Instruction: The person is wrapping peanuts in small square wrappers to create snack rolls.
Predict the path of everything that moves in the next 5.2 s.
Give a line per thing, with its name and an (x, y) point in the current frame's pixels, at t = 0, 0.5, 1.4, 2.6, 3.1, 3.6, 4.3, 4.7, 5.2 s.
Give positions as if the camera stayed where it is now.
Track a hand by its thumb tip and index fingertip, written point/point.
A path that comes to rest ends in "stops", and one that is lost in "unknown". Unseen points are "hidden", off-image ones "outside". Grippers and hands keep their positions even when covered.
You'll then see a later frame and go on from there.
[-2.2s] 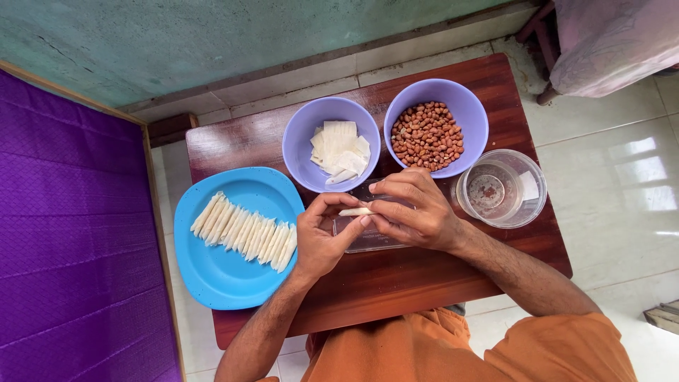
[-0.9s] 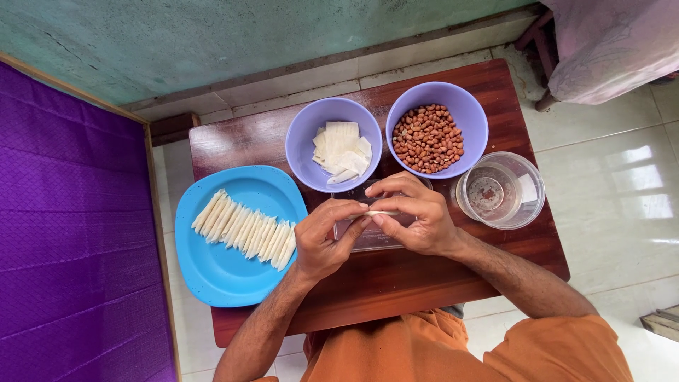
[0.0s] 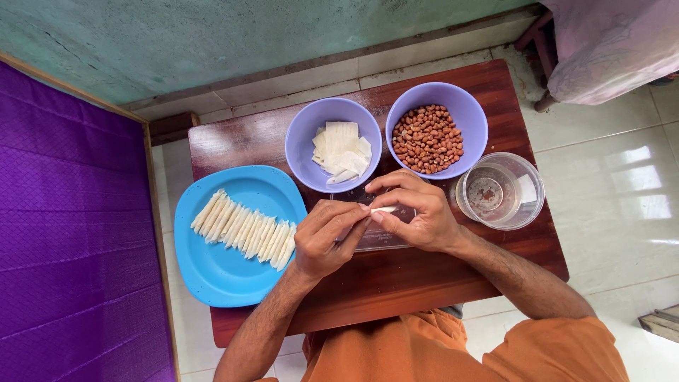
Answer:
rolled white snack roll: (381, 210) (381, 210) (372, 212) (369, 214) (369, 215) (363, 211) (335, 247) (261, 256) (216, 235)
left hand: (366, 213)/(369, 212) (366, 214)/(368, 212) (362, 213)/(356, 207) (371, 220)/(355, 197) (370, 218)/(364, 208) (361, 214)/(358, 208) (331, 249)/(331, 247) (269, 261)/(271, 262) (220, 245)/(221, 244)
right hand: (373, 214)/(373, 210) (374, 214)/(372, 207) (374, 213)/(375, 208) (378, 215)/(376, 214) (374, 216)/(372, 216) (370, 220)/(368, 209) (338, 248)/(336, 244) (273, 251)/(276, 249) (226, 232)/(230, 232)

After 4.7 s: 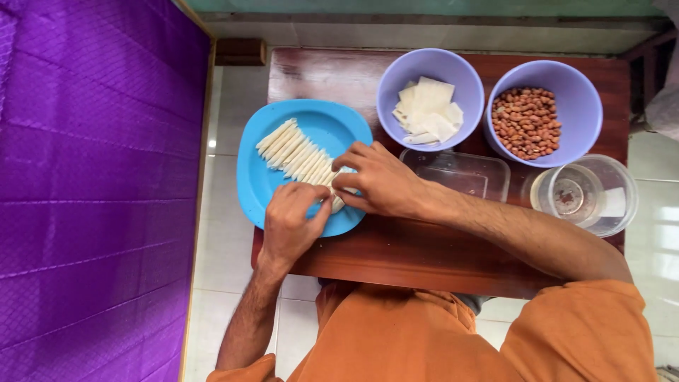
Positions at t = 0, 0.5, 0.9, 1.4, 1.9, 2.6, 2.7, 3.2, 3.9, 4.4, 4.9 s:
rolled white snack roll: (331, 193) (286, 161) (284, 162) (285, 163) (288, 163) (287, 164) (287, 164) (287, 166) hidden hidden hidden
thin white square wrapper: (432, 98) (432, 98) (432, 98) (432, 98) (432, 98) (432, 98) (432, 98) (432, 98) (432, 98) (439, 105) (430, 114)
left hand: (335, 201)/(340, 202) (286, 172)/(289, 171) (278, 161)/(281, 161) (281, 166)/(282, 162) (283, 170)/(283, 165) (279, 169)/(281, 165) (277, 169)/(281, 166) (283, 174)/(281, 166) (370, 139)/(362, 142) (426, 120)/(421, 94) (416, 116)/(426, 102)
right hand: (345, 192)/(349, 190) (296, 162)/(300, 162) (285, 150)/(292, 151) (295, 153)/(296, 152) (303, 155)/(299, 153) (291, 144)/(297, 151) (291, 145)/(297, 151) (293, 144)/(298, 150) (374, 131)/(380, 127) (462, 118)/(469, 106) (446, 100)/(450, 93)

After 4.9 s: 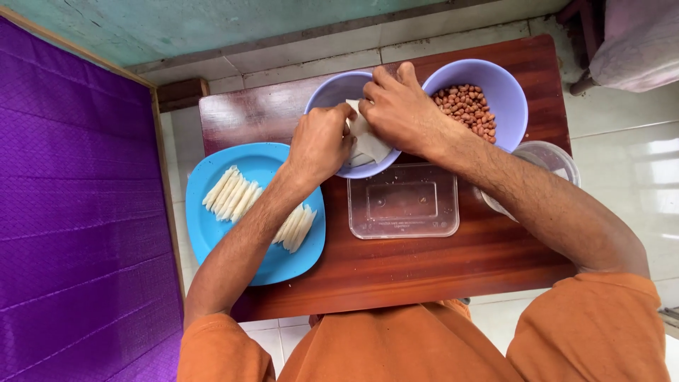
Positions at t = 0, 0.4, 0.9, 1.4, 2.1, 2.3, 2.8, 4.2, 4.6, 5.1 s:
thin white square wrapper: (363, 125) (354, 123) (365, 137) (362, 120) (359, 109) (364, 116) (369, 125) (408, 169) (405, 172) (407, 186)
left hand: (342, 136)/(349, 120) (351, 135)/(347, 133) (348, 130)/(349, 114) (347, 109)/(350, 115) (337, 102)/(340, 93) (360, 127)/(344, 83) (367, 127)/(362, 119) (415, 196)/(411, 182) (413, 197)/(407, 161) (416, 214)/(412, 178)
right hand: (371, 112)/(373, 103) (368, 130)/(370, 125) (365, 116)/(369, 115) (362, 103)/(357, 97) (366, 89)/(364, 93) (366, 97)/(362, 89) (383, 128)/(377, 89) (422, 182)/(416, 159) (424, 179)/(417, 140) (410, 192)/(411, 143)

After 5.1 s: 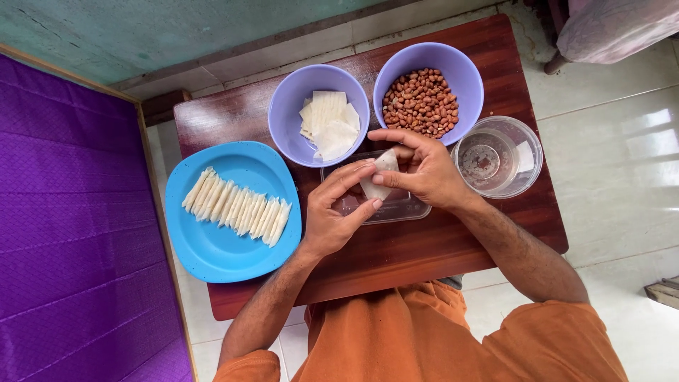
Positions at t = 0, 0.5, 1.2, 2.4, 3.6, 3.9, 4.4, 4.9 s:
thin white square wrapper: (380, 176) (383, 172) (371, 199) (373, 199) (373, 188) (375, 193) (362, 179) (368, 183)
left hand: (382, 201)/(373, 165) (376, 202)/(372, 183) (364, 192)/(351, 169) (359, 188)/(356, 187) (370, 193)/(363, 187) (370, 192)/(366, 191) (348, 182)/(342, 183) (374, 193)/(366, 173)
right hand: (375, 180)/(373, 133) (385, 153)/(379, 133) (365, 186)/(356, 160) (367, 182)/(362, 157) (372, 176)/(369, 142) (371, 182)/(366, 153) (380, 170)/(379, 142) (373, 180)/(369, 149)

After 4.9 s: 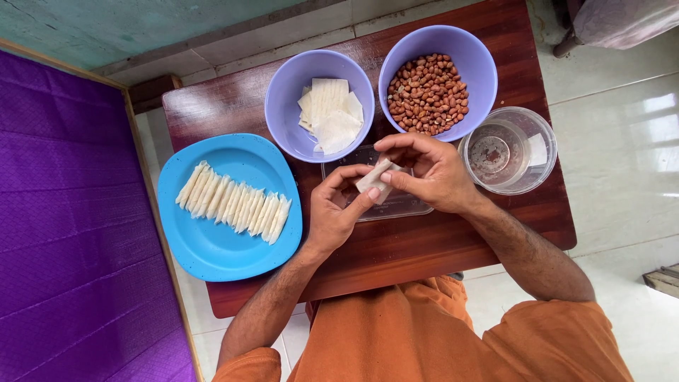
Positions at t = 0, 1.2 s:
thin white square wrapper: (378, 180) (373, 162)
right hand: (383, 178)/(380, 144) (388, 192)/(376, 165)

